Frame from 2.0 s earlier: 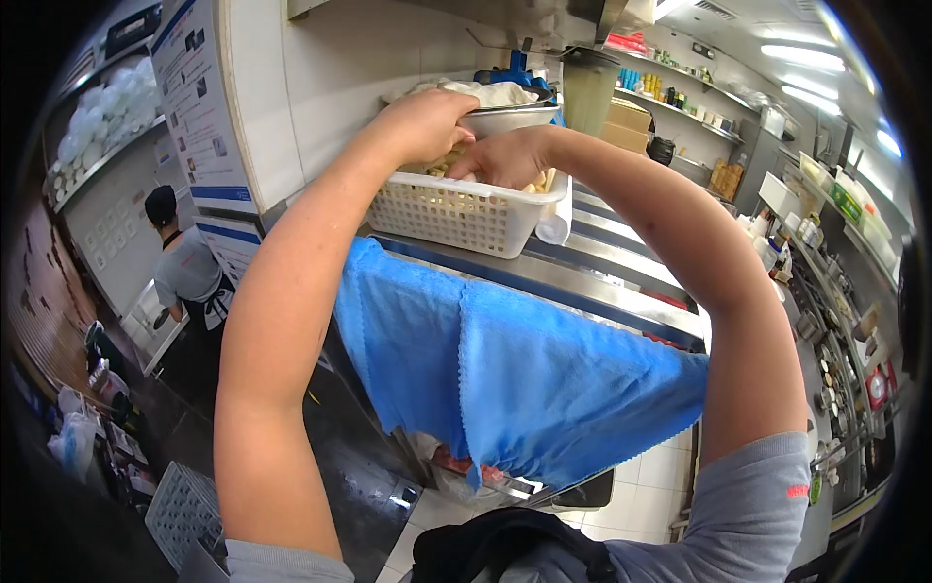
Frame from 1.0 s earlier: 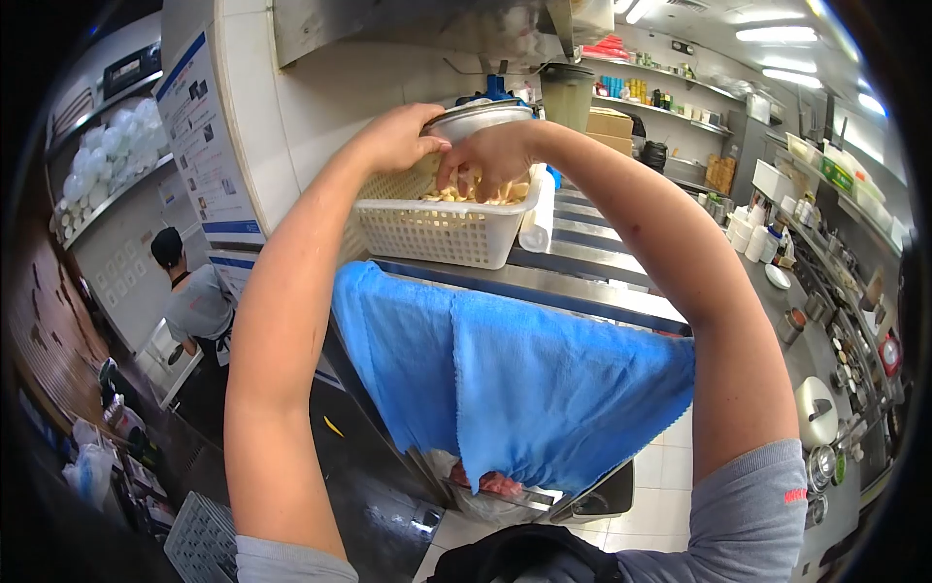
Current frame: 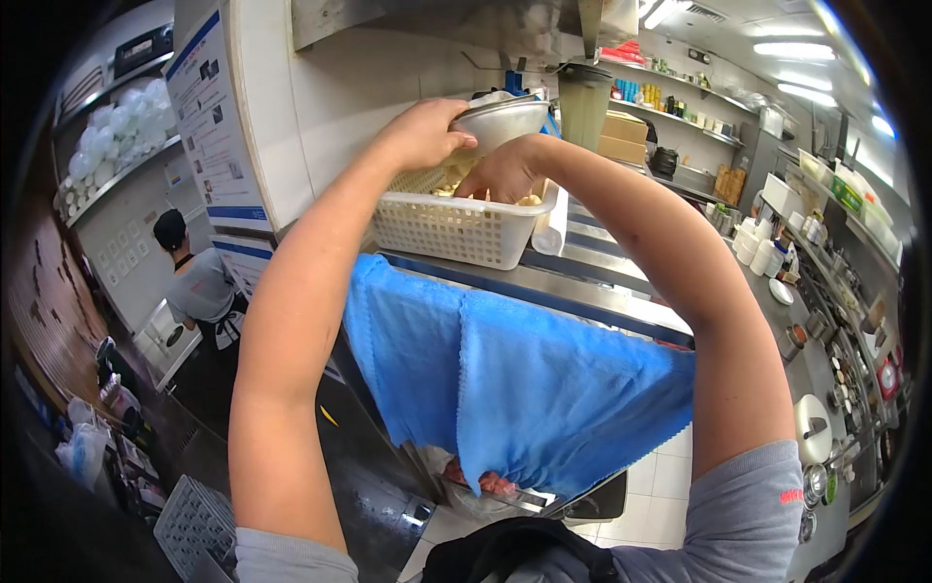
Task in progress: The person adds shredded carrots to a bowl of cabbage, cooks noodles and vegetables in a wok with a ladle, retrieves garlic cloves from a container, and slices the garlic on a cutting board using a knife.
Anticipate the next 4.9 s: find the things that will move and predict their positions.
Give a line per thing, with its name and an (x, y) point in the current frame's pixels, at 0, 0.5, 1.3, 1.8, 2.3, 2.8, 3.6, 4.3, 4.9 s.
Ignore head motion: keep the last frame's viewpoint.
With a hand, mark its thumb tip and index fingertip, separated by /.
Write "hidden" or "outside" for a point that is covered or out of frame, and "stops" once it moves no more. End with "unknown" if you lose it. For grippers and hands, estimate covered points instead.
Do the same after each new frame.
large steel bowl: (495, 122) (495, 125) (489, 96) (495, 109) (494, 114) (490, 114) (497, 119) (467, 89) (463, 89)
handful of peeled garlic cloves: hidden hidden (494, 168) (475, 196) (485, 197) (482, 190) (483, 195) (494, 161) (553, 123)
left hand: (476, 144)/(464, 124) (470, 142)/(463, 118) (468, 117)/(458, 100) (482, 122)/(468, 95) (479, 127)/(467, 97) (473, 128)/(461, 93) (476, 137)/(462, 112) (456, 99)/(437, 70) (442, 94)/(429, 71)
right hand: (495, 228)/(457, 210) (491, 229)/(456, 223) (466, 157)/(478, 168) (479, 223)/(450, 209) (481, 228)/(456, 227) (484, 213)/(462, 209) (478, 233)/(449, 230) (482, 181)/(457, 174) (533, 130)/(526, 128)

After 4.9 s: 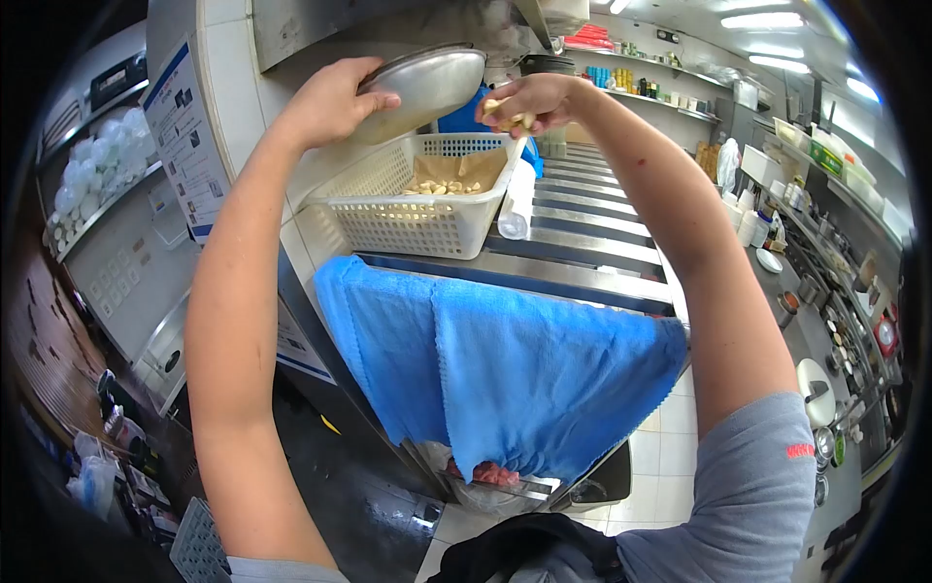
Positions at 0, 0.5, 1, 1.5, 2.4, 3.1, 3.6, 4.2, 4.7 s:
large steel bowl: (415, 92) (461, 167) hidden hidden hidden hidden hidden hidden hidden
handful of peeled garlic cloves: (508, 114) (733, 191) (777, 424) (808, 400) (817, 404) stops
small steel bowl: hidden hidden (823, 446) (823, 446) (823, 446) (828, 443) (821, 451) (811, 364) (798, 335)
left hand: (395, 99)/(382, 78) (426, 190)/(417, 183) (613, 488)/(615, 483) (665, 470)/(659, 478) (806, 375)/(809, 371) (813, 372)/(819, 372) (822, 375)/(828, 373) (809, 349)/(805, 354) (797, 325)/(794, 328)
right hand: (489, 122)/(483, 121) (723, 202)/(706, 187) (775, 434)/(773, 429) (808, 404)/(807, 400) (819, 398)/(819, 398) (839, 409)/(838, 413) (822, 431)/(821, 433) (820, 353)/(826, 356) (824, 368)/(821, 370)

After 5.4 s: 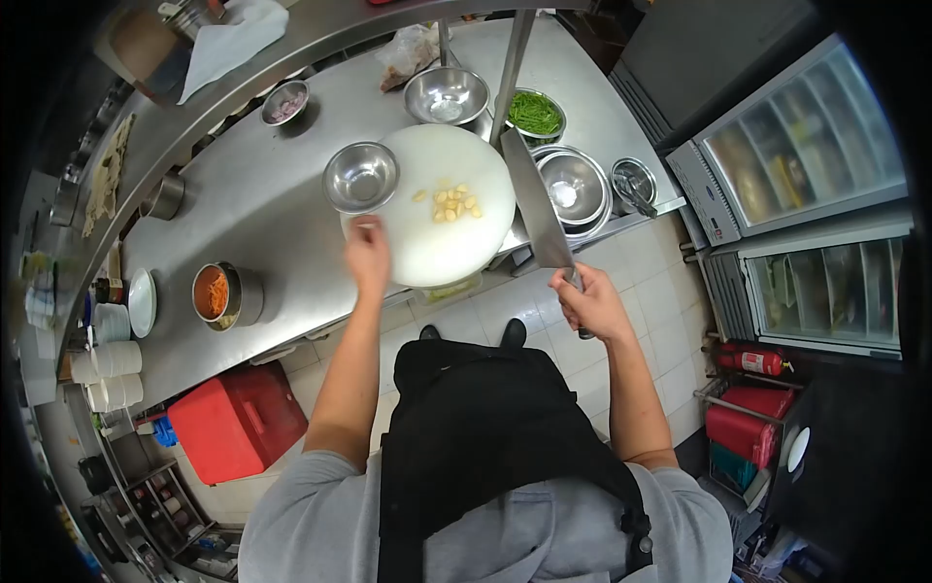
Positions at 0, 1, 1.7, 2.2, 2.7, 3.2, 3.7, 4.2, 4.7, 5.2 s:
steel cleaver: (540, 211) (466, 261) (465, 253) (466, 254) (487, 248) (485, 279) (435, 217) (496, 218) (476, 256) (473, 252)
left hand: (379, 221)/(371, 222) (398, 287)/(377, 272) (418, 284)/(370, 267) (403, 285)/(368, 266) (399, 228)/(385, 211) (442, 259)/(446, 235) (372, 185)/(375, 161) (417, 214)/(423, 197) (389, 275)/(380, 253) (398, 271)/(392, 251)
right hand: (553, 280)/(554, 286) (499, 302)/(512, 295) (494, 299)/(512, 294) (496, 297)/(515, 290) (523, 270)/(526, 300) (520, 295)/(516, 322) (469, 237)/(470, 267) (536, 256)/(529, 305) (500, 307)/(521, 311) (493, 300)/(519, 325)

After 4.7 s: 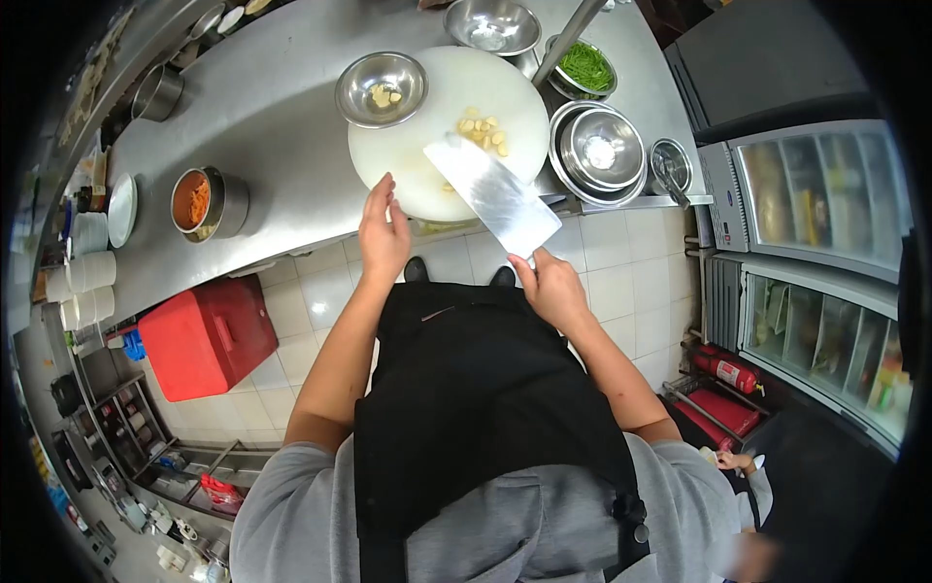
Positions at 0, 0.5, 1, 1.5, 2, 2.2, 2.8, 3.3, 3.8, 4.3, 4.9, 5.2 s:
steel cleaver: (495, 198) (493, 194) (495, 203) (524, 183) (577, 201) (581, 174) (523, 200) (494, 212) (514, 199) (531, 145) (557, 182) (527, 198)
left hand: (394, 201)/(388, 175) (405, 198)/(403, 174) (411, 187)/(409, 168) (447, 189)/(458, 173) (386, 84)/(391, 67) (449, 141)/(459, 136) (449, 179)/(445, 175) (397, 189)/(396, 178) (467, 142)/(466, 126) (385, 89)/(388, 79) (478, 150)/(474, 138) (462, 198)/(454, 170)
right hand: (514, 260)/(534, 269) (508, 252)/(529, 284) (509, 254)/(536, 281) (532, 254)/(559, 281) (568, 247)/(579, 275) (584, 248)/(581, 273) (539, 266)/(558, 272) (517, 270)/(539, 272) (549, 241)/(541, 277) (541, 213)/(551, 235) (563, 250)/(576, 268) (544, 262)/(561, 273)

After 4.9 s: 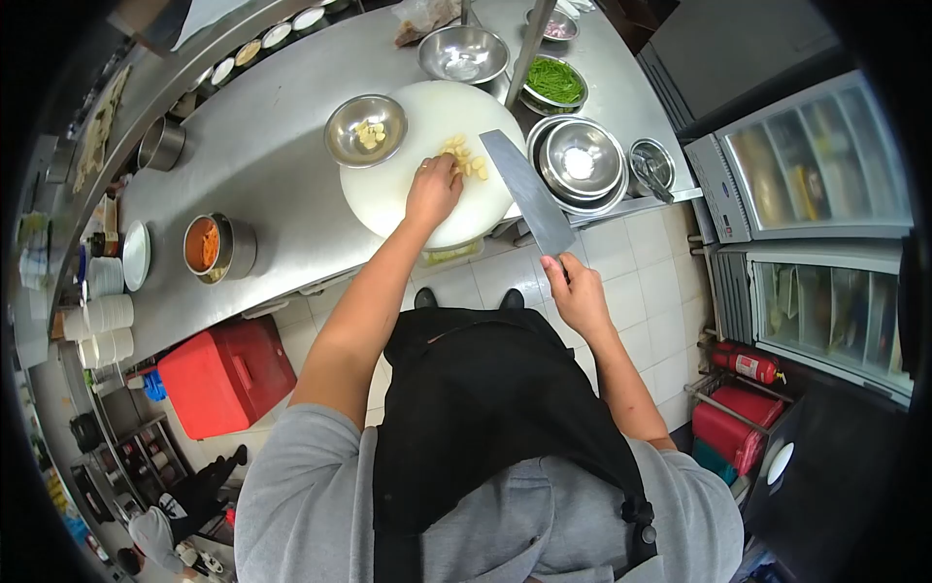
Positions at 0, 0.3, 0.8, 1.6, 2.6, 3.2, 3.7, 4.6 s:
steel cleaver: (530, 197) (506, 216) (470, 231) (514, 186) (532, 196) (496, 213) (488, 237) (491, 220)
left hand: (459, 177)/(454, 166) (448, 224)/(438, 199) (394, 228)/(388, 212) (459, 215)/(472, 202) (466, 197)/(467, 181) (450, 221)/(445, 203) (399, 228)/(399, 216) (417, 214)/(417, 194)
right hand: (544, 260)/(560, 277) (528, 275)/(547, 284) (496, 281)/(521, 282) (544, 244)/(540, 272) (553, 260)/(551, 284) (517, 273)/(538, 277) (515, 285)/(538, 284) (524, 258)/(526, 288)

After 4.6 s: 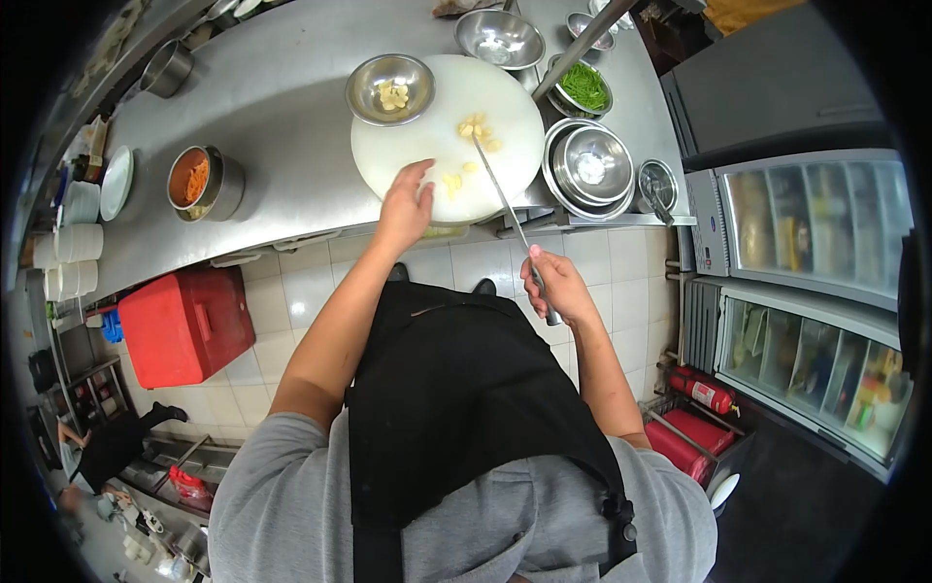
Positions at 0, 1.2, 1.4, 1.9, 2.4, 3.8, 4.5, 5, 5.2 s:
steel cleaver: (505, 204) (523, 197) (537, 195) (526, 175) (467, 162) (506, 160) (500, 184) (490, 172) (490, 179)
left hand: (429, 183)/(433, 163) (440, 170)/(452, 155) (466, 176)/(481, 167) (387, 174)/(402, 154) (206, 361)/(223, 349) (679, 227)/(679, 208) (680, 183)/(678, 181) (670, 215)/(669, 208) (689, 239)/(692, 215)
right hand: (532, 248)/(527, 278) (535, 259)/(548, 279) (551, 256)/(559, 272) (545, 240)/(540, 264) (505, 204)/(507, 231) (528, 250)/(524, 250) (520, 238)/(529, 232) (516, 223)/(524, 230) (518, 231)/(527, 240)

